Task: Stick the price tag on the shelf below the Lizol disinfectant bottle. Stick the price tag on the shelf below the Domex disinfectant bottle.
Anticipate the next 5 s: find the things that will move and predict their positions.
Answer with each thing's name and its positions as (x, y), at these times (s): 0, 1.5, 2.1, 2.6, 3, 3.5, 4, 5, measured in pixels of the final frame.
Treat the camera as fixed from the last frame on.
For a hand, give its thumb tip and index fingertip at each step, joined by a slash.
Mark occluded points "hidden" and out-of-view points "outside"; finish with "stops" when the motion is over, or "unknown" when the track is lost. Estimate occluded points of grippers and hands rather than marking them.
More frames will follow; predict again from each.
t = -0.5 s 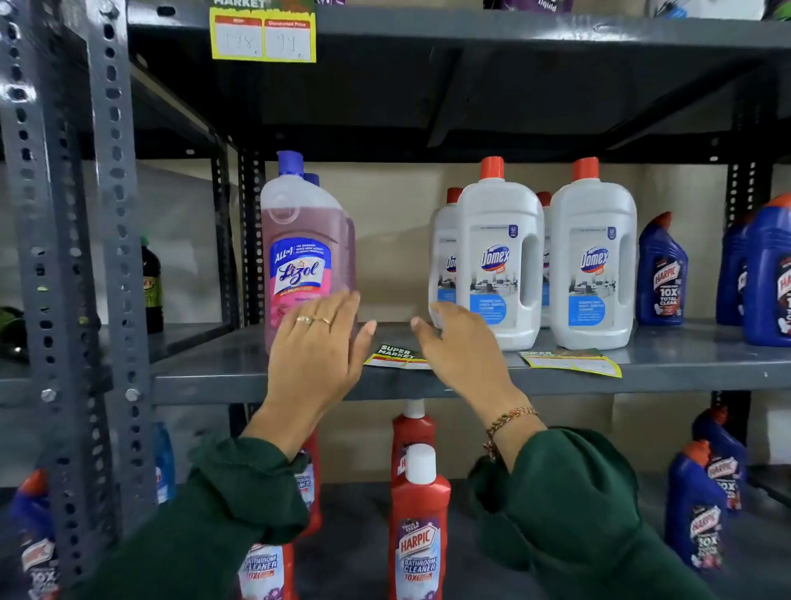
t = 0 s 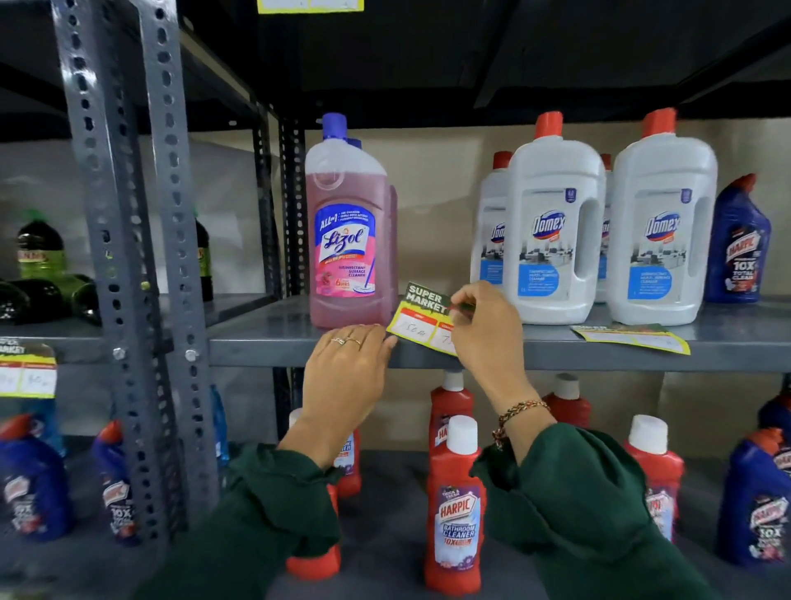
yellow supermarket price tag (150/75 Rs): (425, 319) (351, 374) (348, 373) (349, 370) (366, 371) stops
yellow supermarket price tag (160 Rs): (632, 338) (632, 338) (632, 338) (632, 338) (632, 338) (611, 336) (651, 367) (634, 373)
left hand: (387, 334)/(379, 328) (338, 344)/(337, 342) (337, 337)/(339, 332) (317, 334)/(327, 311) (370, 291)/(356, 248) (557, 341)/(537, 342) (617, 344)/(620, 341) (614, 338)/(605, 344)
right hand: (455, 313)/(453, 300) (365, 339)/(381, 350) (351, 339)/(397, 314) (390, 332)/(392, 318) (502, 298)/(488, 282) (604, 313)/(622, 307) (654, 348)/(654, 335) (646, 347)/(653, 352)

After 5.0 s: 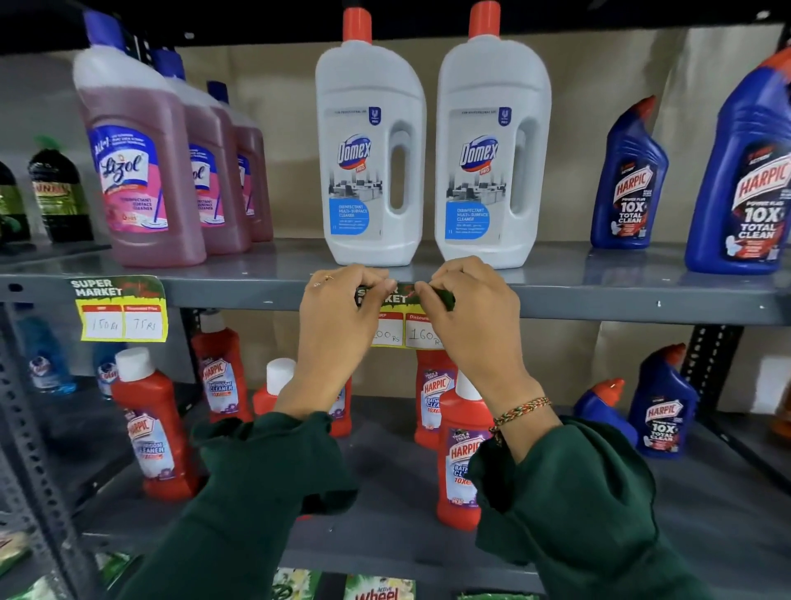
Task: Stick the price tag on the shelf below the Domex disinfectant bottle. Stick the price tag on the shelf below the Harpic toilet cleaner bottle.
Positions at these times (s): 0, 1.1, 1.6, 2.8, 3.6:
yellow supermarket price tag (120 Rs): hidden outside outside (779, 332) (776, 331)
left hand: (389, 279)/(385, 285) (368, 292)/(378, 273) (573, 266)/(585, 245) outside outside/(785, 308)
right hand: (421, 289)/(433, 295) (458, 283)/(451, 283) (722, 292)/(692, 252) outside outside

